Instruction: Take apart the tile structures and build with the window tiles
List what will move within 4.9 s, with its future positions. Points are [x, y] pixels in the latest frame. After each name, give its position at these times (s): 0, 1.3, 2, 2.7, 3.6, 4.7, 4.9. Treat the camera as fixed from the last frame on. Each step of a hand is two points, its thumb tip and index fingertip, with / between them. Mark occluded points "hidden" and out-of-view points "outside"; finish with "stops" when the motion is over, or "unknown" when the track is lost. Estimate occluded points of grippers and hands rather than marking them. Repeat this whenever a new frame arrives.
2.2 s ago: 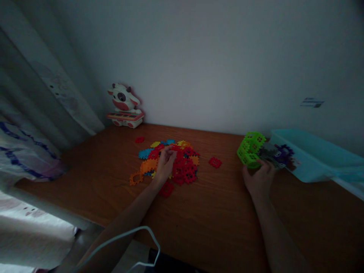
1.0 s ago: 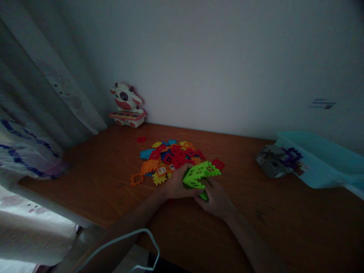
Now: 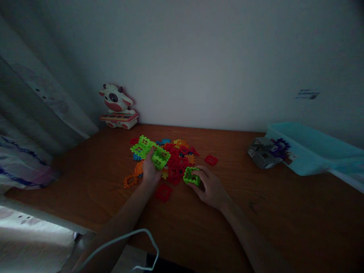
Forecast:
green window tile structure: [151, 152] [193, 193] [235, 159] [190, 177] [187, 176] [200, 174] [200, 173]
small green tile box: [192, 177] [204, 174] [204, 174] [204, 174] hidden hidden hidden
left hand: [157, 149]/[157, 150] [192, 198]/[198, 191] [195, 194]/[202, 190] [184, 172]/[185, 164] [185, 173]/[188, 166] [197, 179]/[204, 180] [197, 177]/[202, 183]
right hand: [190, 182]/[191, 174] [186, 192]/[187, 185] [226, 159]/[224, 155] [190, 185]/[192, 170] [192, 178]/[192, 186] [202, 173]/[197, 168] [204, 174]/[198, 166]

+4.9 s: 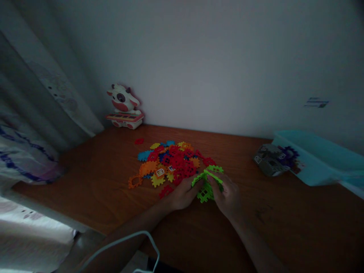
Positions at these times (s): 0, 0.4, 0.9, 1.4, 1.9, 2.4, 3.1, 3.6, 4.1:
green window tile structure: [206, 177] [211, 181] [210, 186] [209, 177] [210, 175] [205, 180] [205, 180] [207, 178] [221, 175]
left hand: [203, 181]/[208, 187] [207, 183]/[208, 192] [208, 185]/[211, 196] [205, 182]/[208, 192] [203, 181]/[205, 191] [201, 181]/[207, 176] [201, 183]/[207, 169] [200, 183]/[207, 170] [199, 173]/[197, 184]
right hand: [210, 178]/[204, 170] [221, 184]/[210, 168] [219, 186]/[209, 171] [211, 177]/[210, 179] [212, 175]/[211, 178] [206, 181]/[204, 176] [208, 180]/[203, 177] [209, 177]/[207, 178] [219, 170]/[224, 188]

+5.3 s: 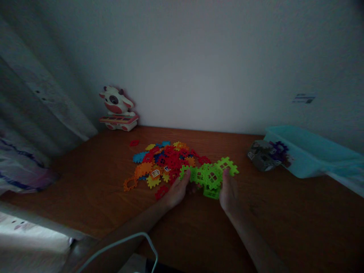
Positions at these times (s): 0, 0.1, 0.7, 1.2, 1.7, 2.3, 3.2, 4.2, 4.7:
green window tile structure: [218, 173] [220, 172] [231, 167] [233, 167] [204, 179] [192, 176] [189, 178] [169, 155] hidden
small green tile box: [212, 191] [212, 191] [212, 191] [212, 191] [212, 191] [212, 191] hidden [207, 177] [208, 175]
left hand: [189, 169]/[198, 185] [191, 172]/[199, 188] [178, 159]/[188, 161] [188, 168]/[197, 177] [200, 185]/[201, 200] [196, 174]/[199, 189] [201, 186]/[199, 185] [165, 153]/[169, 152] [167, 153]/[173, 154]

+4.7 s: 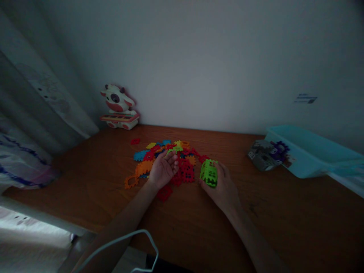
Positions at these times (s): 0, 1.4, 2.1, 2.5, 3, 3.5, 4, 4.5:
small green tile box: [209, 174] [243, 181] stops
green window tile panel: [209, 174] [209, 174] [203, 164] [205, 169] [205, 170] [198, 173] [198, 174] [198, 178]
left hand: [168, 152]/[174, 152] [194, 172]/[195, 176] [196, 174]/[196, 177] [196, 175]/[196, 178] [191, 168]/[194, 171] [199, 180]/[192, 169] [195, 178]/[198, 168] [201, 193]/[201, 166]
right hand: [202, 178]/[212, 161] [203, 182]/[200, 173] [204, 173]/[207, 165] [202, 176]/[211, 176] [201, 180]/[214, 163] [202, 181]/[200, 173] [200, 177]/[196, 174] [203, 181]/[192, 173]

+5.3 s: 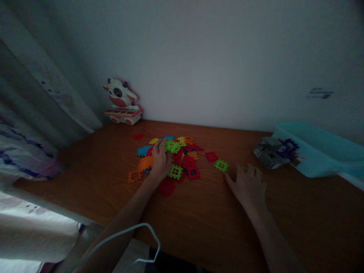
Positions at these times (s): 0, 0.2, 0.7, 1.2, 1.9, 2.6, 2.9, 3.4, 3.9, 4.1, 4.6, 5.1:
small green tile box: [247, 172] [229, 171] [212, 170] [200, 185] [199, 183] [196, 182] [198, 191] [200, 189] [205, 181] [203, 185] [201, 184] [203, 177]
left hand: [170, 151]/[167, 138] [177, 155]/[171, 141] [198, 182]/[199, 160] [203, 202]/[201, 172] [196, 174]/[196, 176] [194, 168]/[194, 173] [201, 180]/[197, 177] [204, 175]/[197, 177] [198, 168]/[200, 173] [198, 169]/[197, 178] [194, 164]/[195, 171] [191, 161]/[200, 171]
right hand: [227, 169]/[233, 165] [223, 170]/[226, 160] [207, 172]/[214, 166] [201, 184]/[199, 179] [205, 183]/[204, 181] [200, 184]/[207, 184] [203, 177]/[200, 186] [201, 183]/[203, 183] [208, 175]/[210, 173] [205, 182]/[204, 177] [200, 184]/[201, 183] [208, 176]/[205, 175]

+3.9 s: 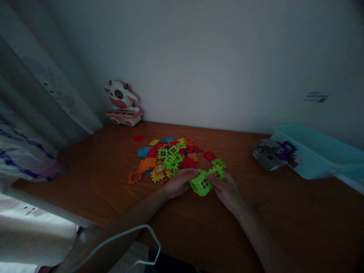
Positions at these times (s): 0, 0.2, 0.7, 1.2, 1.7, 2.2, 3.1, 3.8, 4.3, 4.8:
small green tile box: [205, 182] [203, 186] [201, 185] [203, 178] [199, 180] [201, 176] [198, 175] [205, 179] [206, 180] [204, 177]
left hand: [198, 170]/[200, 175] [198, 170]/[197, 180] [194, 165]/[195, 172] [191, 163]/[199, 172] [193, 165]/[193, 177] [192, 166]/[189, 173] [194, 166]/[195, 167] [202, 179]/[204, 167] [206, 193]/[208, 171] [198, 184]/[205, 165]
right hand: [208, 176]/[209, 175] [205, 183]/[203, 178] [200, 185]/[201, 184] [208, 177]/[205, 176] [202, 177]/[198, 181] [205, 175]/[204, 179] [208, 178]/[198, 173] [203, 176]/[202, 170] [203, 173]/[205, 168] [207, 172]/[207, 167]

